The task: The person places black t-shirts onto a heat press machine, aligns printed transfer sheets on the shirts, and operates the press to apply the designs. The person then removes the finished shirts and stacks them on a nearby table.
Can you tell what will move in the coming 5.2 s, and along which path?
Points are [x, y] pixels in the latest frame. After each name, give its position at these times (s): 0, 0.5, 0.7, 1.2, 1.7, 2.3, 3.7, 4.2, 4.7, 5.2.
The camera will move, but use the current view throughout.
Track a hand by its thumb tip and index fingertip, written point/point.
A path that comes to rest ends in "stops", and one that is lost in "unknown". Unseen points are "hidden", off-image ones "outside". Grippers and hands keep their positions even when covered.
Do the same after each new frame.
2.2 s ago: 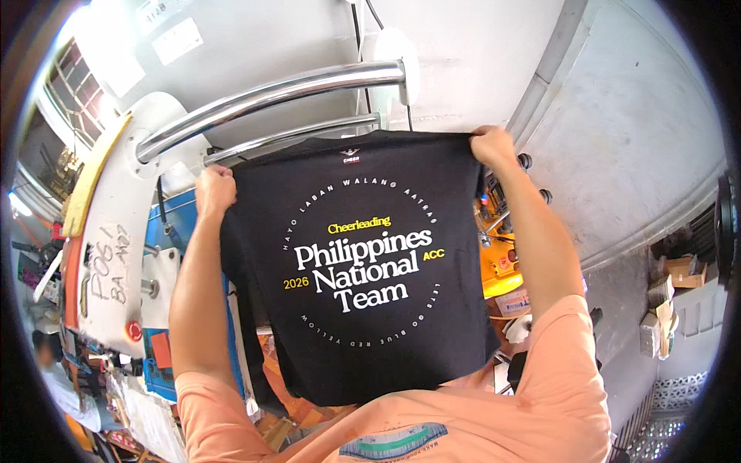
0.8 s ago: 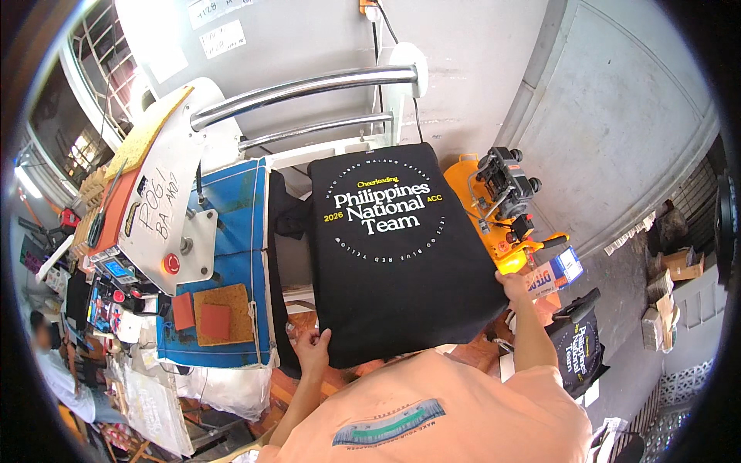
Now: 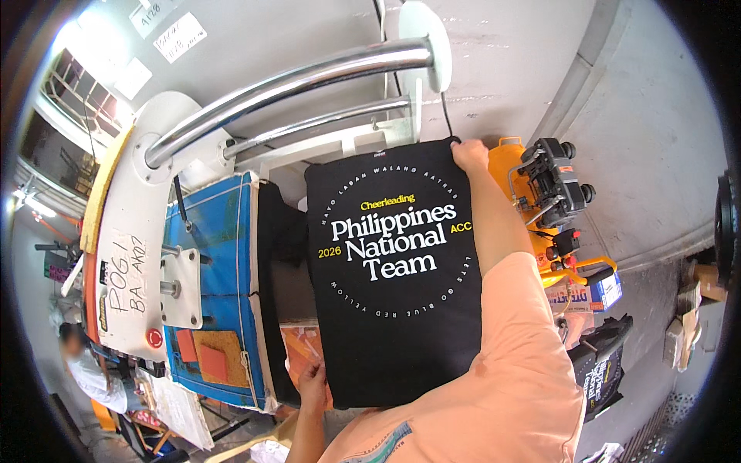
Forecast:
black t-shirt with Philippines National Team print: [396, 275] [395, 270] [396, 270] [400, 294] [392, 314] [256, 289] stops
black t-shirt with small neck logo: [273, 272] [273, 272] [273, 272] [273, 272] [273, 272] [273, 272] [273, 272] [273, 272] [273, 272] [223, 296]
sliding heat press head with blue plate: [174, 272] [174, 272] [174, 272] [174, 272] [174, 272] [191, 271] [340, 245] [408, 229] [438, 216] [380, 248]
left hand: [321, 360]/[326, 360] [319, 354]/[328, 350] [325, 355]/[337, 352] [338, 372]/[336, 365] [156, 364]/[142, 358] [174, 331]/[162, 305] [283, 439]/[283, 437] [249, 382]/[253, 378] [192, 320]/[212, 325] [157, 239]/[165, 234]
right hand: [456, 140]/[462, 146] [379, 180]/[389, 156] [385, 179]/[397, 155] [490, 334]/[516, 317] [369, 409]/[379, 383] [451, 434]/[455, 426] [312, 363]/[400, 374] [440, 334]/[527, 317] [500, 323]/[558, 298] [214, 329]/[218, 321]

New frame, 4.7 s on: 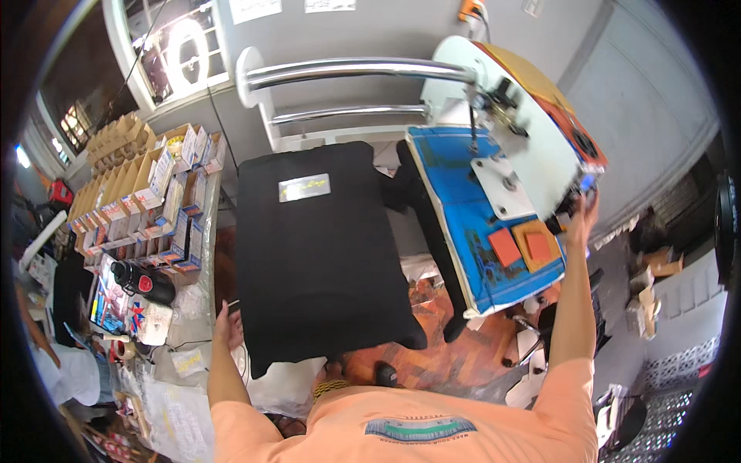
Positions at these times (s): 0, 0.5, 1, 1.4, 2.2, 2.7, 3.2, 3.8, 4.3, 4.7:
black t-shirt with small neck logo: [322, 255] [333, 262] [391, 260] [491, 362] [365, 352] [325, 295] [325, 262] [329, 265] [338, 257] [340, 252]
left hand: [223, 302]/[248, 308] [207, 185]/[217, 182] [360, 207]/[354, 154] [448, 355]/[462, 349] [257, 412]/[253, 404] [150, 320]/[145, 309] [217, 167]/[217, 168] [239, 276]/[254, 279] [229, 338]/[234, 340] [228, 334]/[234, 333]
right hand: [582, 195]/[592, 191] [386, 247]/[387, 240] [442, 241]/[437, 215] [642, 450]/[640, 433] [473, 353]/[471, 349] [511, 251]/[507, 241] [395, 138]/[394, 139] [395, 251]/[410, 243] [440, 297]/[431, 297] [442, 302]/[437, 300]

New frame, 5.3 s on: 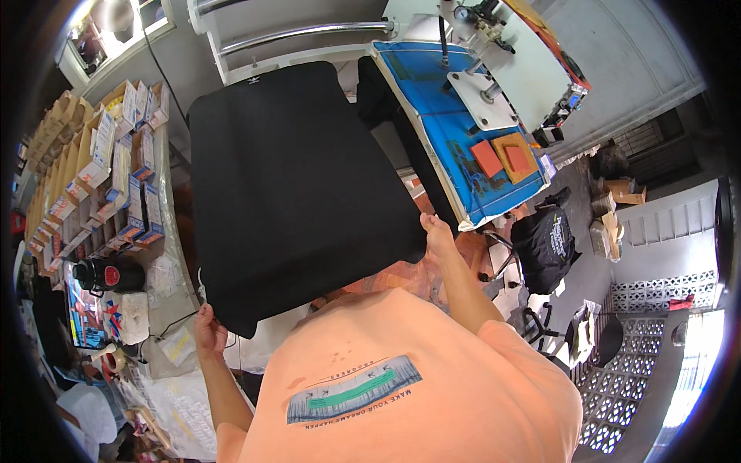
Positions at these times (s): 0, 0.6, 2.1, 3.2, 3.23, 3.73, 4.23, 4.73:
black t-shirt with small neck logo: [299, 191] [287, 181] [289, 185] [293, 194] [296, 192] [287, 192] [288, 191] [292, 180]
left hand: [207, 305]/[212, 298] [180, 191]/[220, 190] [177, 166]/[181, 165] [215, 306]/[220, 305] [212, 308]/[217, 306] [213, 300]/[219, 294] [219, 299]/[224, 292] [220, 304]/[220, 301]
right hand: [423, 213]/[414, 216] [374, 119]/[349, 141] [383, 106]/[379, 107] [417, 216]/[406, 219] [418, 217]/[406, 219] [431, 209]/[422, 208] [434, 206]/[423, 203] [401, 201]/[404, 201]

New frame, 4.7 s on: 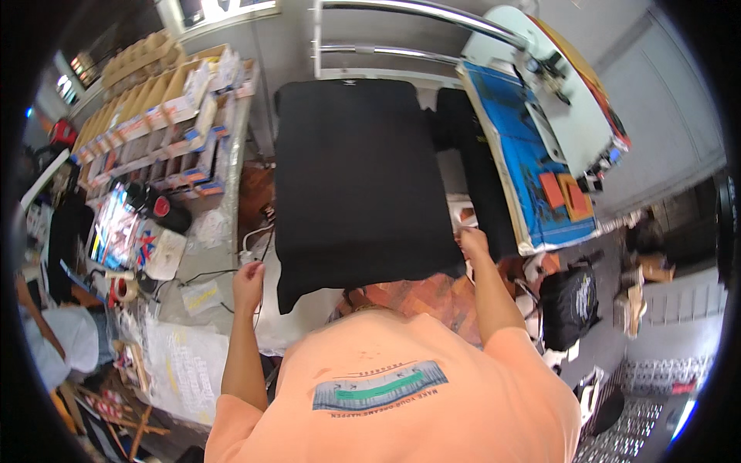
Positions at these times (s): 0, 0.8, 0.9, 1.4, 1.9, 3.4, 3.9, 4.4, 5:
translucent printed transfer sheet: [190, 370] [194, 375] [195, 379] [222, 227] [366, 164] [362, 126] [360, 129] [364, 129] [358, 135]
left hand: [258, 270]/[258, 268] [208, 357]/[198, 363] [197, 363]/[193, 366] [282, 256]/[259, 232] [328, 228]/[317, 205] [305, 201]/[301, 183] stops
right hand: [451, 223]/[453, 226] [436, 179]/[441, 170] [426, 183]/[429, 172] [330, 221]/[323, 199] [422, 188]/[436, 175] [413, 196]/[420, 176] [414, 198]/[421, 178] [412, 193]/[420, 175] [412, 192]/[420, 175]

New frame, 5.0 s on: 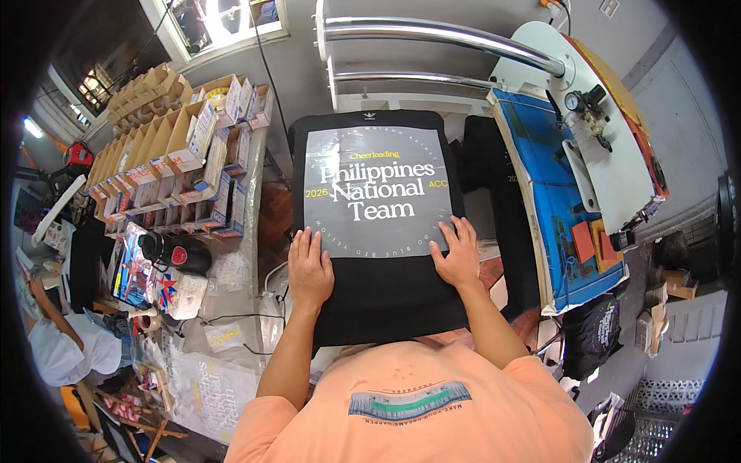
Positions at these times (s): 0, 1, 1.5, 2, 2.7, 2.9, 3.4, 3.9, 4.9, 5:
right hand: [435, 244]/[444, 225] [437, 243]/[443, 224] [436, 243]/[442, 224] [434, 244]/[441, 224] [434, 244]/[441, 224] [434, 245]/[441, 225] [456, 194]/[444, 197] [478, 193]/[483, 177] [459, 213]/[462, 200] [446, 229]/[450, 217]

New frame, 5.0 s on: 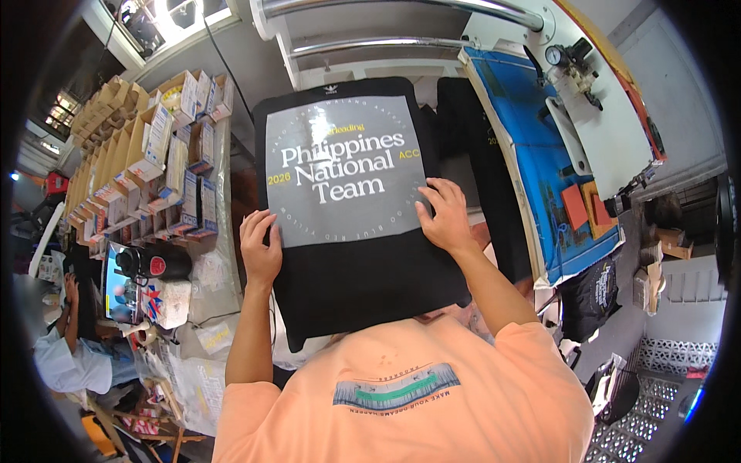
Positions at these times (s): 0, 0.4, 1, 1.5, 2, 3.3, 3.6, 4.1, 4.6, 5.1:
sliding heat press head with blue plate: [567, 137] [567, 137] [567, 137] [567, 137] [567, 137] [564, 137] [556, 137] [481, 156] [347, 215] [348, 252]
left hand: [273, 225]/[272, 215] [282, 230]/[280, 224] [277, 220]/[275, 214] [239, 194]/[241, 187] [233, 205]/[231, 178] [290, 249]/[287, 239] [291, 247]/[289, 237] [254, 250]/[253, 244] [281, 314]/[282, 311] [406, 349]/[401, 342]
right hand: [423, 202]/[426, 188] [417, 212]/[423, 197] [424, 197]/[429, 188] [453, 162]/[452, 157] [461, 164]/[464, 144] [604, 193]/[611, 201] [595, 193]/[604, 201] [521, 238]/[576, 215] [362, 271]/[414, 208] [392, 309]/[412, 270]

